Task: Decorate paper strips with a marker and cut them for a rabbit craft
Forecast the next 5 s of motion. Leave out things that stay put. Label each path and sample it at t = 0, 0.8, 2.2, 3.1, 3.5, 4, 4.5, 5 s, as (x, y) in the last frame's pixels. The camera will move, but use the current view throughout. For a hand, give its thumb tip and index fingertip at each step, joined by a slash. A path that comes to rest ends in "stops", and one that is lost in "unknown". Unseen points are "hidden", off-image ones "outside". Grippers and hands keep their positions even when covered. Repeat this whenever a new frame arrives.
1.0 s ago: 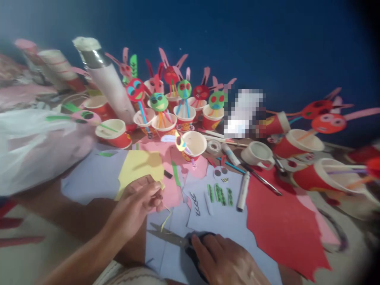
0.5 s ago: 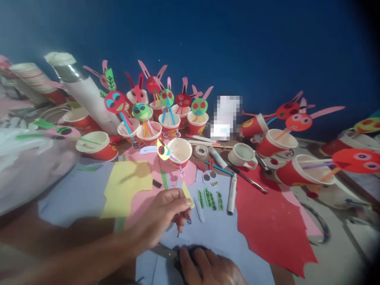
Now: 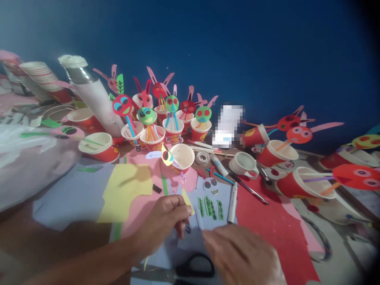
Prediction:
yellow paper strip: (188, 202) (196, 211) (183, 215) hidden hidden hidden hidden hidden
pale blue paper strip with open leaf pattern: (188, 226) (188, 226) (188, 226) (188, 226) (188, 226) (188, 226) (183, 211) (183, 211)
pale blue paper strip with dense leaf pattern: (199, 219) (199, 219) (199, 219) (196, 218) (196, 216) (197, 220) (193, 216) (191, 213)
left hand: (194, 209)/(188, 219) (196, 217)/(197, 217) (180, 208)/(180, 216) (168, 235)/(167, 245) (177, 239)/(178, 249) (174, 232)/(176, 239) (173, 236)/(175, 245) (174, 235)/(174, 244)

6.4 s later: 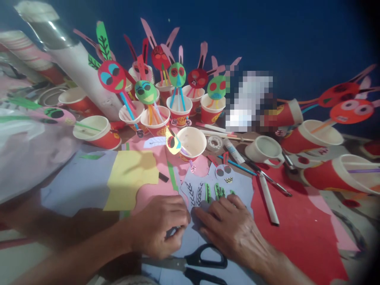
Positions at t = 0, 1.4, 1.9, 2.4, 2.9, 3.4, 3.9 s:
yellow paper strip: hidden hidden hidden (197, 231) (198, 224) (199, 217) (206, 219)
left hand: (178, 229)/(179, 236) (185, 230)/(194, 236) (185, 228)/(191, 236) (195, 221)/(192, 234) (203, 216)/(196, 223) (185, 223)/(194, 215) (200, 259)/(207, 227)
right hand: (200, 222)/(195, 211) (222, 208)/(220, 200) (231, 208)/(227, 203) (229, 206)/(226, 200) (227, 211)/(227, 210) (223, 217)/(223, 219) (222, 220)/(218, 219)

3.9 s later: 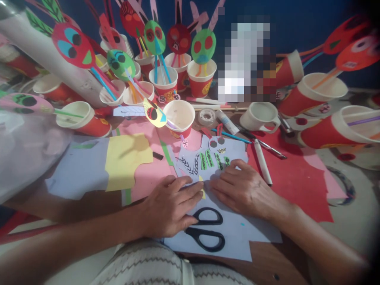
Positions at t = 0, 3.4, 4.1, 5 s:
left hand: (197, 220)/(203, 195) (197, 195)/(200, 189) (197, 206)/(198, 195) (198, 194)/(196, 192)
right hand: (215, 186)/(213, 187) (245, 138)/(240, 142) (235, 145)/(235, 148) (238, 138)/(235, 146)

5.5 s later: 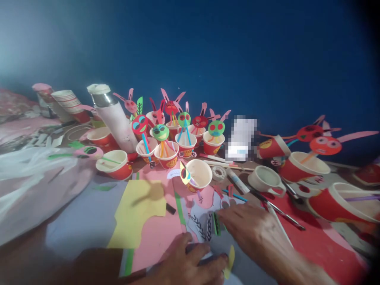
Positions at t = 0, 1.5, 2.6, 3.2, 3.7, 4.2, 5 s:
yellow paper strip: (230, 260) (234, 261) (232, 259) (230, 251) stops
white marker: (280, 226) (304, 282) (246, 260) (291, 271) (291, 280) outside outside
left hand: (220, 276)/(223, 267) outside/(229, 280) outside/(232, 276) outside/(234, 277) outside/(236, 279) outside/(235, 279) outside/(235, 278)
right hand: (230, 217)/(227, 228) (288, 241)/(271, 238) (240, 246)/(231, 247) (264, 256)/(255, 247) (261, 268)/(259, 273) (259, 278)/outside (259, 276)/outside

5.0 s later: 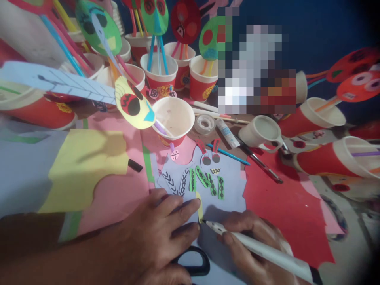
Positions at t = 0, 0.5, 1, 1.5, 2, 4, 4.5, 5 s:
white marker: (261, 250) (264, 247) (258, 251) (263, 249) (260, 244) hidden (259, 256) (252, 249)
left hand: (197, 279)/(199, 231) (198, 275)/(199, 227) (199, 277)/(198, 230) (197, 276)/(197, 232) (197, 265)/(201, 227) unknown
right hand: (225, 230)/(232, 239) (225, 227)/(230, 231) (223, 233)/(228, 239) (229, 230)/(231, 231) (228, 227)/(228, 227) unknown

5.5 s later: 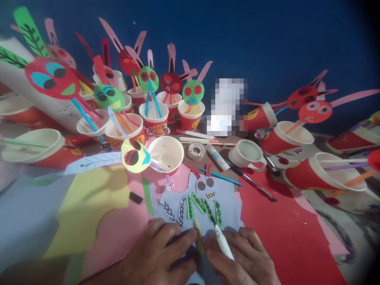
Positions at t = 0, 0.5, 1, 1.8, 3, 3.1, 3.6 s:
white marker: (226, 249) (224, 253) (225, 256) outside (265, 284) (264, 284) (261, 284)
left hand: outside/(198, 259) outside/(199, 258) outside/(200, 255) outside/(206, 255) outside/(203, 257) stops
right hand: (222, 258)/(209, 255) (222, 259)/(210, 263) (221, 262)/(208, 256) outside/(224, 250) (225, 260)/(231, 266) (225, 260)/(230, 266) (223, 257)/(227, 263)

